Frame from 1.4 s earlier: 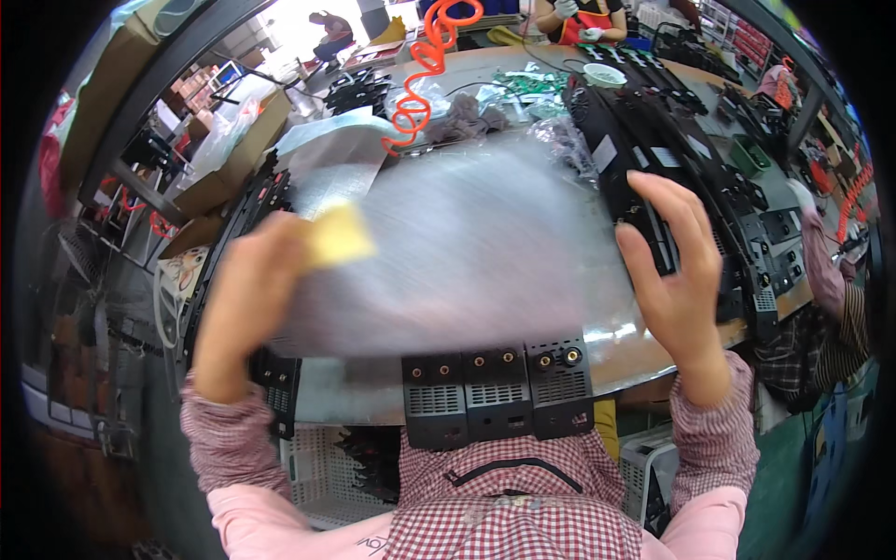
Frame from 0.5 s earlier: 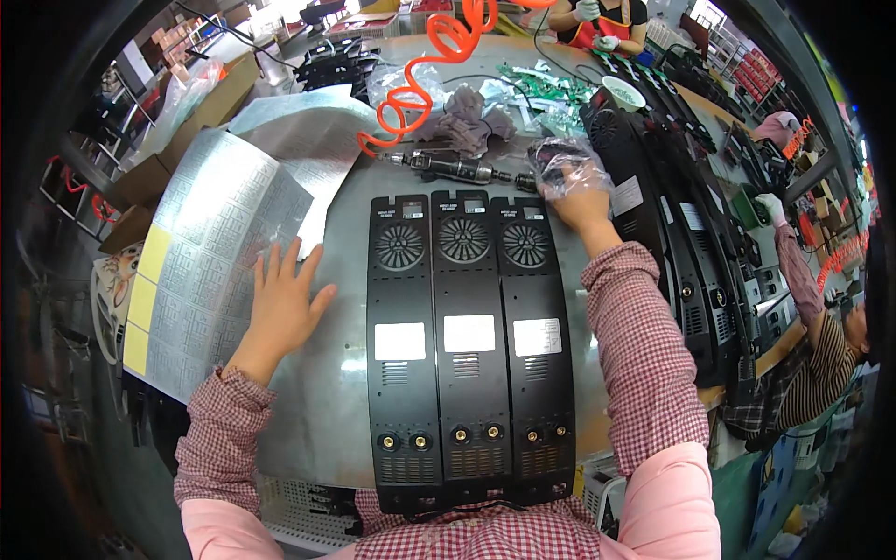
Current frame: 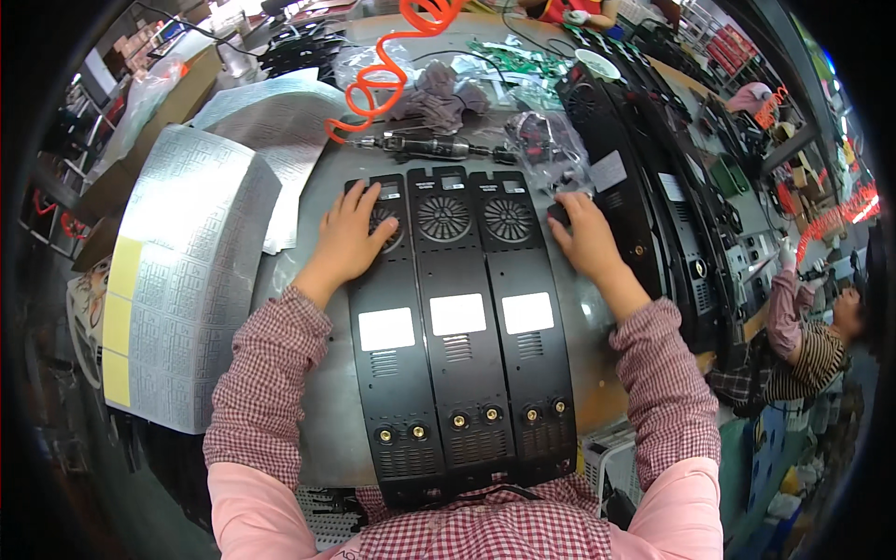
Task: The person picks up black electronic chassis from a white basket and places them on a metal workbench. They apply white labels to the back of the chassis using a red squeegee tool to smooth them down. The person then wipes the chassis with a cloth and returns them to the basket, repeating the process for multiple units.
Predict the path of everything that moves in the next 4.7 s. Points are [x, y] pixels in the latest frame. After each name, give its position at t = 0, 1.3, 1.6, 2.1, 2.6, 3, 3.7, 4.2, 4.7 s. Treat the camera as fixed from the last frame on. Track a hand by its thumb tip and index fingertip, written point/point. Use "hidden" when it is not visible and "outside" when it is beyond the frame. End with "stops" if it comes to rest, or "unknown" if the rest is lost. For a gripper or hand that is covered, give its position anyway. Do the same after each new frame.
black chassis panel with white label: [388, 325] [354, 442] [375, 514] [381, 533] [368, 516] [341, 369] [358, 351] stops
black chassis panel with white label: [458, 314] [458, 314] [458, 314] [458, 314] [458, 314] [458, 314] [460, 315] [434, 347] [475, 548]
red rocker switch: [557, 213] [491, 349] [445, 211] [476, 338] [222, 334] [300, 145] [328, 198] stops
red rocker switch: hidden hidden [577, 320] [577, 320] [577, 320] [577, 320] [572, 206] [602, 255] hidden
left hand: [392, 223]/[373, 187] [238, 153]/[285, 126] [145, 238]/[260, 100] [156, 528]/[195, 189] [190, 428]/[164, 247] [294, 160]/[277, 151] [450, 191]/[421, 164] [367, 126]/[359, 104] [423, 76]/[447, 31]
right hand: [555, 222]/[561, 199] [454, 404]/[459, 312] [496, 242]/outside [530, 379]/[657, 279] [224, 405]/[302, 102] [487, 147]/[490, 124] [565, 224]/[566, 189] [570, 287]/[577, 190] [691, 220]/[759, 52]

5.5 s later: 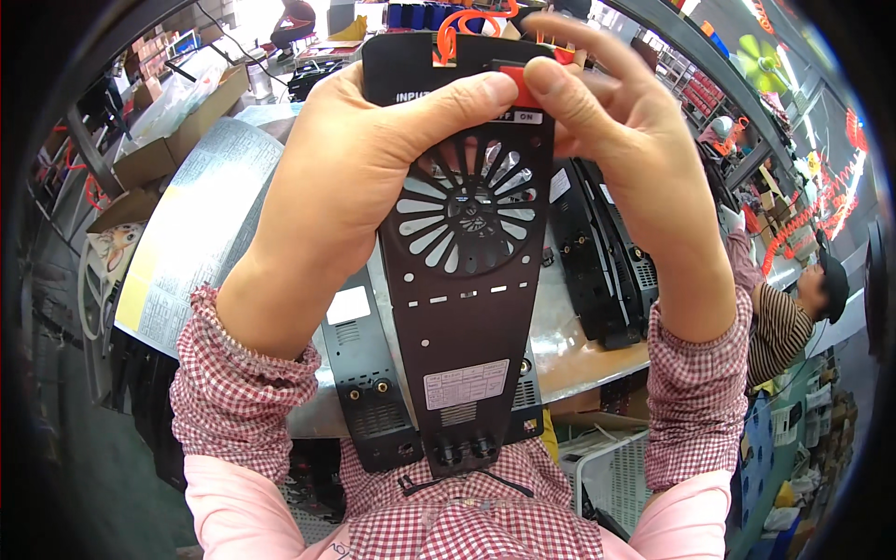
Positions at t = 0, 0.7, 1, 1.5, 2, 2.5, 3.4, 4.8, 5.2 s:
black chassis panel with white label: [462, 315] [394, 288] [411, 301] stops
black chassis panel with white label: [529, 378] [529, 378] [529, 378] [498, 233] [522, 277] [543, 315] [538, 346] [451, 323] [448, 300]
red rocker switch: [515, 84] [369, 164] [389, 191] stops
red rocker switch: [547, 256] [547, 256] [541, 257] [534, 212] [570, 118] [602, 129] [603, 126] [378, 179] [385, 168]
left hand: [496, 88]/[494, 78] [371, 170]/[342, 163] [450, 203]/[434, 177] [456, 175]/[446, 163] [492, 117]/[497, 107] [533, 120]/[532, 105] [571, 137]/[567, 121] [375, 170]/[372, 177] [348, 225]/[328, 221]
right hand: [527, 74]/[509, 45] [515, 207]/[520, 187] [542, 269]/[538, 248] [527, 237]/[528, 198] [563, 148]/[566, 99] [602, 153]/[592, 102] [589, 123]/[570, 99] [539, 420]/[545, 351] [502, 338]/[499, 312]

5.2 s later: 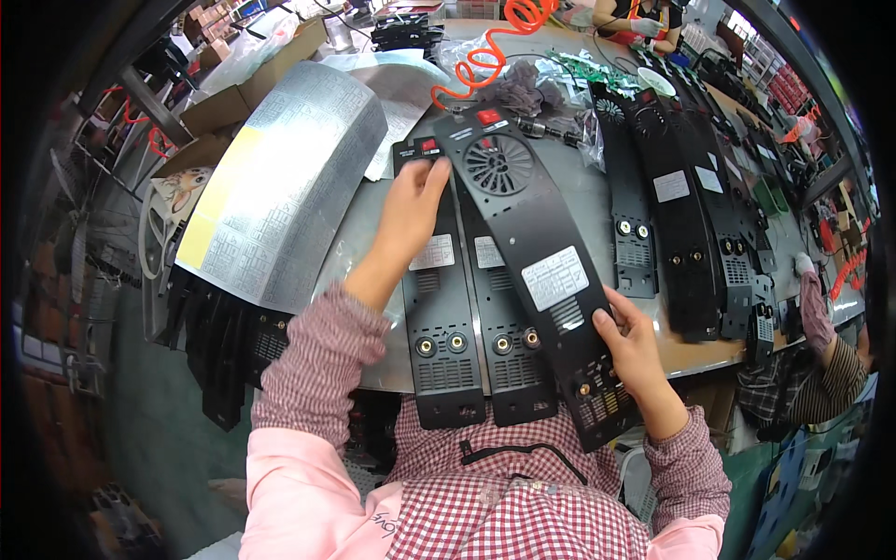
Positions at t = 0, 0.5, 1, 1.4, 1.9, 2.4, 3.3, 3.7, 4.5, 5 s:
black chassis panel with white label: [434, 255] [438, 252] [456, 232] [492, 239] [499, 254] [232, 453] [327, 477] [366, 476] [384, 468] hidden
black chassis panel with white label: [493, 259] [503, 259] [513, 258] [520, 258] [533, 252] [272, 370] [327, 421] [373, 442] hidden hidden
black chassis panel with white label: [546, 263] [499, 238] [510, 248] [516, 247] [527, 252] [275, 381] [325, 441] [370, 456] hidden hidden
red rocker switch: [428, 146] [435, 147] [452, 91] [467, 121] [486, 107] [421, 256] [348, 461] [383, 479] [389, 466] hidden
red rocker switch: [487, 143] hidden hidden hidden hidden hidden [333, 425] [376, 450] hidden hidden
red rocker switch: [489, 118] [475, 127] hidden hidden hidden hidden [337, 438] [381, 461] hidden hidden
left hand: [445, 173]/[422, 168] [415, 244]/[393, 227] [425, 215]/[421, 202] [464, 230]/[448, 215] [467, 227]/[469, 217] [157, 394]/[172, 344] [341, 491]/[333, 459] [370, 495]/[371, 469] [385, 496]/[363, 468] [354, 495]/[351, 486]
right hand: [593, 312]/[592, 284] [524, 268]/[534, 252] [528, 263]/[535, 256] [518, 261]/[538, 254] [504, 277]/[530, 250] [281, 463]/[290, 338] [343, 487]/[342, 437] [381, 481]/[388, 442] [389, 449]/[389, 429] [431, 430]/[425, 411]

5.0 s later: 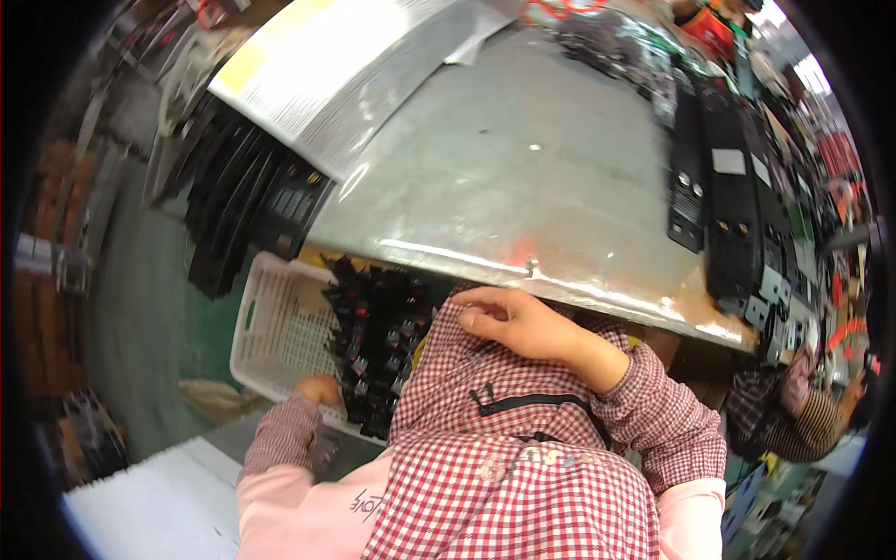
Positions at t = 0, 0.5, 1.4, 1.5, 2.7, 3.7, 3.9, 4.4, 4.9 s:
black chassis panel without label: hidden hidden [623, 550] [623, 550] [611, 540] outside [698, 547] [665, 272] [569, 204]
black chassis panel without label: hidden hidden hidden hidden hidden hidden hidden [610, 230] [511, 147]
left hand: [334, 406]/[332, 395] [621, 366]/[645, 355] [670, 361]/[680, 364] [669, 360]/[679, 363] [668, 348]/[674, 348] [667, 375]/[679, 374] [674, 440]/[692, 427] [643, 309]/[652, 283] [532, 216]/[536, 191]
right hand: [463, 323]/[456, 305] [638, 390]/[625, 382] outside outside outside outside unknown

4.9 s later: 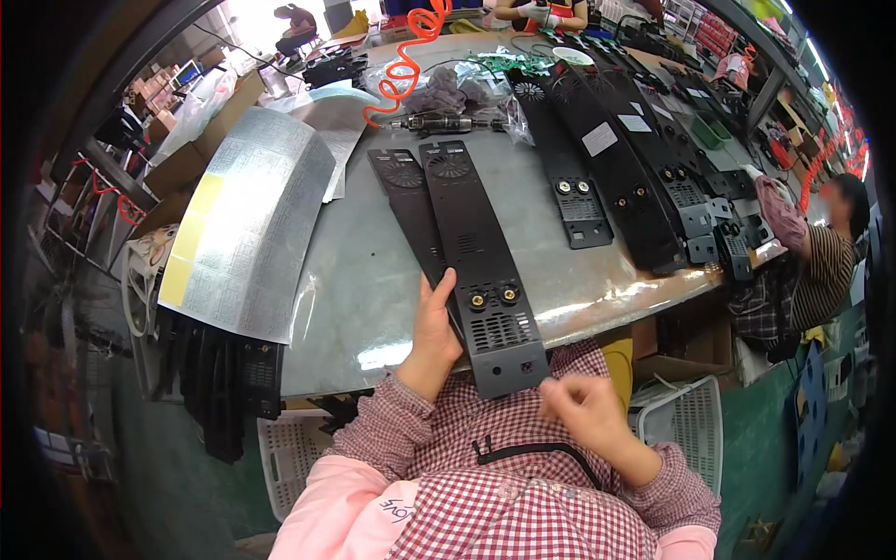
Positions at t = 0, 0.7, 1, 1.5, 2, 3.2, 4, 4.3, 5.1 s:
black chassis panel without label: [473, 249] [468, 242] [429, 248] [426, 249] [430, 238] stops
black chassis panel without label: [420, 231] [403, 266] [382, 273] [362, 274] [382, 247] stops
black chassis panel without label: [647, 448] [647, 448] [647, 448] [647, 448] [647, 448] [638, 449] [661, 455] [694, 450] [776, 364]
left hand: [448, 270]/[448, 252] [388, 292]/[375, 269] [368, 303]/[352, 278] [342, 303]/[326, 279] [367, 237]/[362, 208] [643, 299]/[654, 294] [643, 301]/[656, 302] [660, 307]/[677, 305] [751, 285]/[761, 288]
right hand: [544, 387]/[544, 386] [480, 357]/[496, 295] [438, 361]/[457, 303] [425, 370]/[438, 318] [497, 361]/[508, 313] [621, 435]/[610, 442] [640, 455]/[639, 452] [665, 471]/[659, 469] [797, 463]/[762, 448]

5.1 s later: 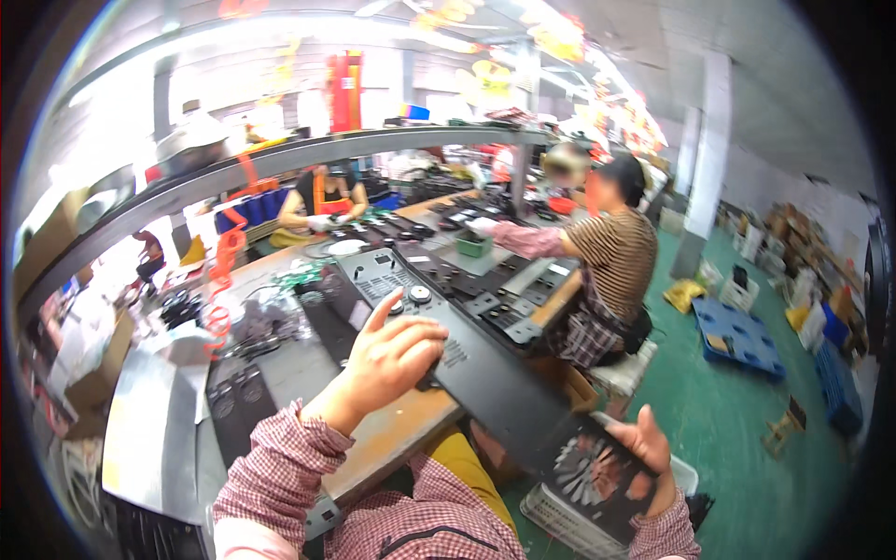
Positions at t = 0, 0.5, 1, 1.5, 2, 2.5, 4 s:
black chassis panel without label: [490, 385] [312, 335] [333, 424] [327, 417] stops
left hand: [435, 356]/[440, 352] [304, 351]/[312, 347] [287, 484]/[262, 463] [295, 477]/[267, 455] outside [309, 531]/[312, 528] [308, 497]/[270, 475]
right hand: [643, 411]/[587, 435] [363, 427]/[364, 380] [373, 454]/[369, 430] [359, 444]/[366, 422] [421, 461]/[437, 455] [506, 414]/[510, 418] [371, 458]/[361, 436]

